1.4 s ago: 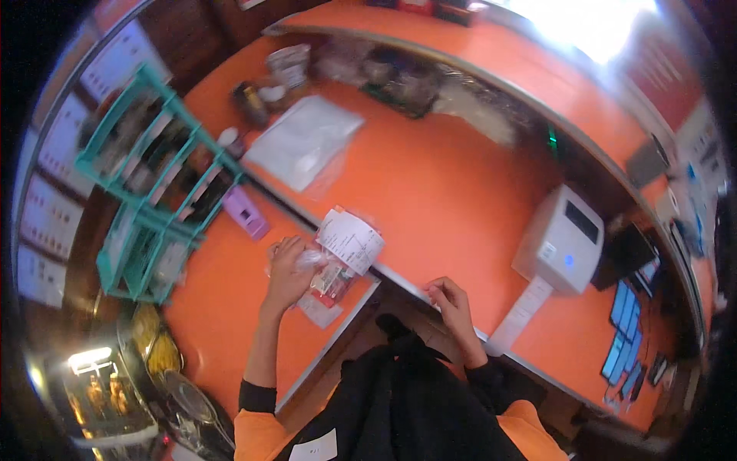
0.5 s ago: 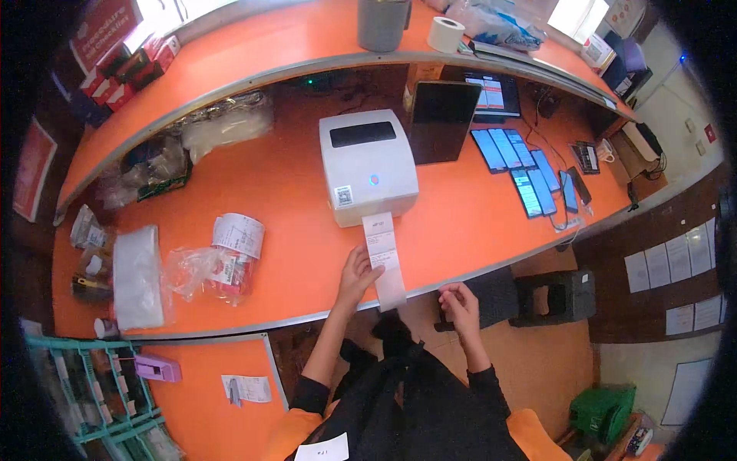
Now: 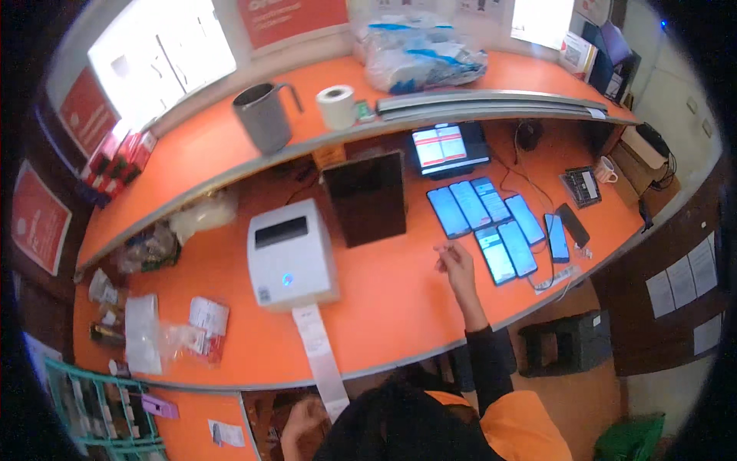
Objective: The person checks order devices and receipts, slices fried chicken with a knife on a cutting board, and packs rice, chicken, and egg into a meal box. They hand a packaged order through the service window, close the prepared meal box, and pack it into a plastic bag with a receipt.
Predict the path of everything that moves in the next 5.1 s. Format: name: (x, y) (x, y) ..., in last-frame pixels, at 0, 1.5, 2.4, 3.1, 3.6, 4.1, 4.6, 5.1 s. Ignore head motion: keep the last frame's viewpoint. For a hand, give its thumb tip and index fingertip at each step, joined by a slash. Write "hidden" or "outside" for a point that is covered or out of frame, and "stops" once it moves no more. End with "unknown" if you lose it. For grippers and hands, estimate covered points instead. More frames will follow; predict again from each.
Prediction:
white printed receipt: hidden (362, 166) (411, 184) (410, 162) (409, 158) (410, 177) (417, 174) (418, 181)
left hand: (330, 417)/(325, 401) (399, 228)/(392, 207) (404, 227)/(402, 212) (407, 219)/(406, 200) (410, 220)/(404, 207) (403, 224)/(400, 210) (396, 228)/(395, 215) (392, 230)/(391, 218)
right hand: (441, 250)/(438, 249) (357, 153)/(357, 132) (413, 178)/(412, 174) (422, 155)/(421, 153) (423, 149)/(425, 146) (440, 198)/(432, 190) (435, 197)/(435, 189) (424, 177)/(412, 160)

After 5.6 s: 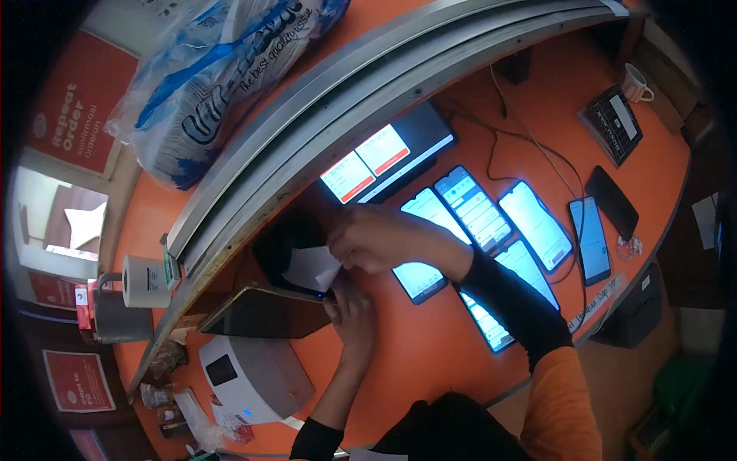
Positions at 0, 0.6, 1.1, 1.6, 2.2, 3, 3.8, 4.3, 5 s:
white printed receipt: (312, 267) (368, 229) (414, 219) (418, 216) (310, 430) outside outside (289, 432) (274, 378)
small metal stapler: hidden hidden hidden hidden outside outside outside outside (241, 378)
left hand: (351, 291)/(341, 279) (343, 294)/(334, 277) (357, 289)/(335, 270) (365, 286)/(342, 270) (346, 439)/(299, 415) outside outside (316, 420)/(287, 432) (301, 372)/(276, 379)
right hand: (353, 260)/(355, 259) (408, 249)/(401, 240) (422, 210)/(407, 164) (429, 197)/(415, 150) (315, 410)/(305, 406) outside outside (276, 423)/(266, 433) (262, 363)/(253, 365)

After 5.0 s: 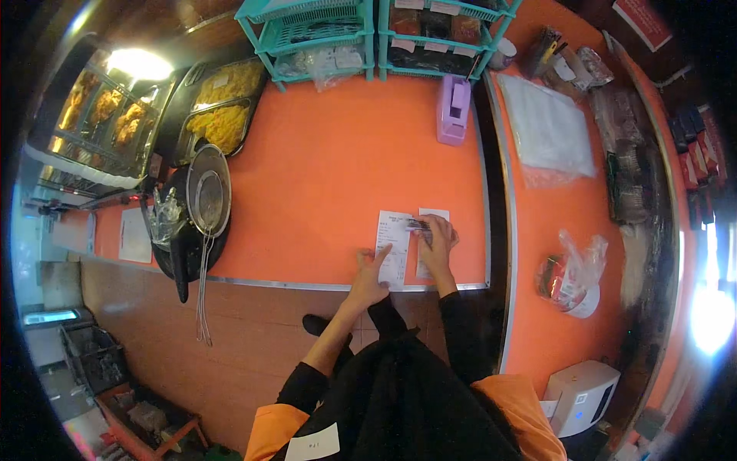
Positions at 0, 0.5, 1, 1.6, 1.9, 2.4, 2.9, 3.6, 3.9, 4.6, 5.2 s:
fried chicken fillet: hidden hidden hidden hidden hidden hidden hidden hidden (94, 190) (140, 236) (140, 236)
left hand: (382, 284)/(389, 245) (389, 289)/(381, 250) (201, 329)/(199, 320) (143, 254)/(145, 258) (138, 257)/(140, 253) (118, 262)/(118, 254) (98, 268)/(99, 265) (96, 251)/(99, 254) (111, 243)/(114, 245) (136, 242)/(135, 234) (134, 235)/(129, 225)
right hand: (418, 233)/(422, 218) (423, 228)/(430, 212) (171, 266)/(169, 262) (150, 215)/(159, 209) (131, 223)/(143, 209) (87, 226)/(107, 206) (63, 177)/(61, 161) (101, 117)/(103, 103) (97, 196)/(103, 189) (144, 244)/(152, 243) (167, 256)/(175, 251)

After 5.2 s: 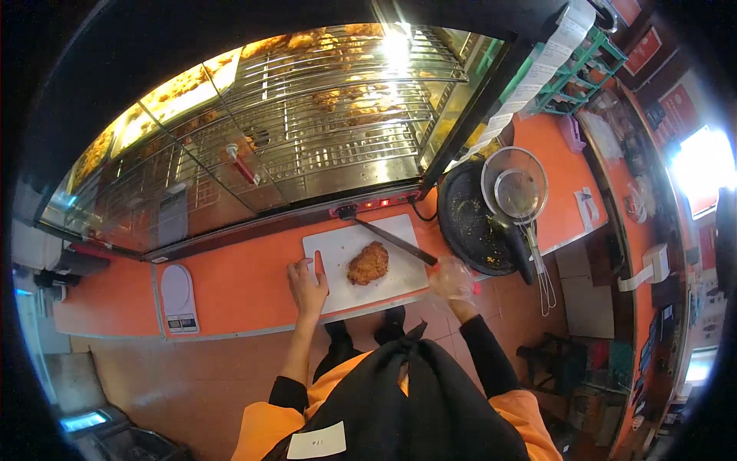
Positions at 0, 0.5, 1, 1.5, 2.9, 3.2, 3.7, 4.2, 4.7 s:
red-handled knife: (405, 245) (382, 269) (379, 271) (374, 275) (364, 275) (388, 268) (381, 261) (388, 261) (407, 267)
left hand: (318, 274)/(308, 259) (350, 257)/(355, 236) (351, 268)/(358, 239) (349, 273)/(357, 245) (334, 260)/(340, 241) (352, 251)/(362, 240) (350, 249)/(359, 233) (356, 246)/(365, 233) (348, 260)/(353, 240)
right hand: (431, 272)/(441, 263) (396, 285)/(411, 299) (390, 293)/(404, 300) (400, 296)/(409, 311) (379, 293)/(391, 310) (416, 303)/(404, 279) (400, 292)/(411, 294) (403, 283)/(421, 300) (421, 287)/(437, 293)

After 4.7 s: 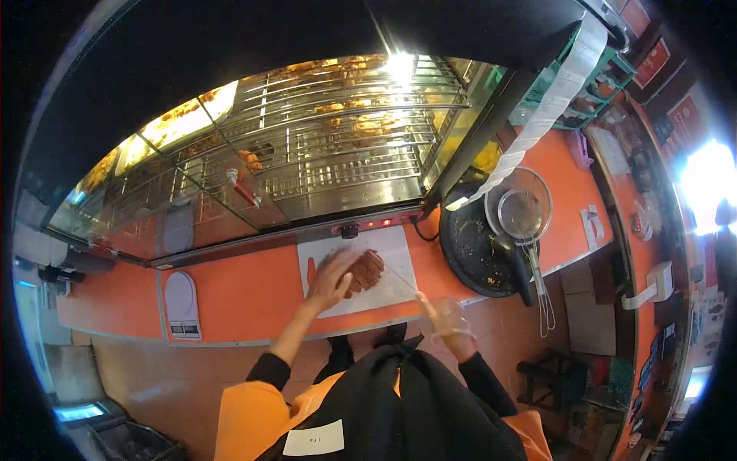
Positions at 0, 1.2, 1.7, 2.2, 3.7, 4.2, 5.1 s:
red-handled knife: (407, 285) hidden hidden hidden hidden hidden (383, 281)
left hand: (347, 275)/(353, 255) (315, 420)/(319, 414) outside outside unknown
right hand: (420, 305)/(436, 310) (254, 386)/(257, 381) outside outside unknown

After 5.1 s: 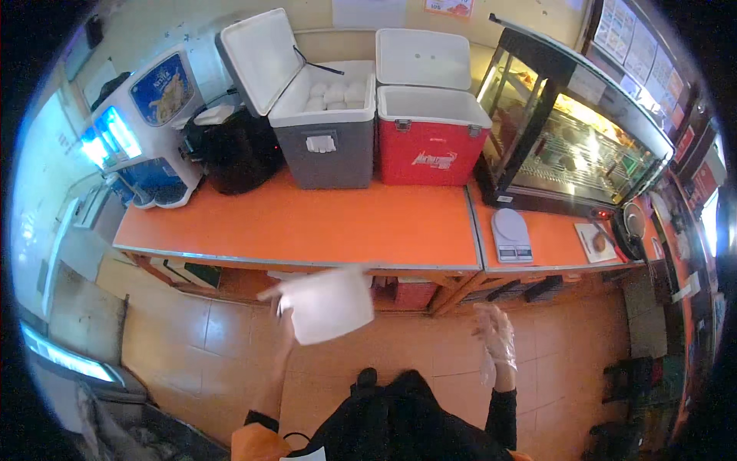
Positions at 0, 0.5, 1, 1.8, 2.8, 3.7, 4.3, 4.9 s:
paper meal box: (328, 302) (424, 198) (419, 166) (430, 189) (427, 209) (548, 240) (570, 232) (569, 227)
paper-wrapped rice ball: hidden hidden hidden hidden (448, 100) (539, 258) (562, 239) (565, 236)
left hand: (290, 306)/(282, 291) (392, 189)/(376, 164) (409, 177)/(396, 144) (413, 198)/(413, 178) (397, 197)/(401, 208) (542, 256)/(534, 249) (566, 235)/(554, 228) (570, 232)/(553, 225)
right hand: (481, 314)/(481, 302) (461, 187)/(467, 192) (413, 163)/(422, 171) (414, 174)/(418, 181) (450, 106)/(444, 104) (625, 243)/(625, 246) (587, 249)/(586, 232) (590, 239)/(590, 235)

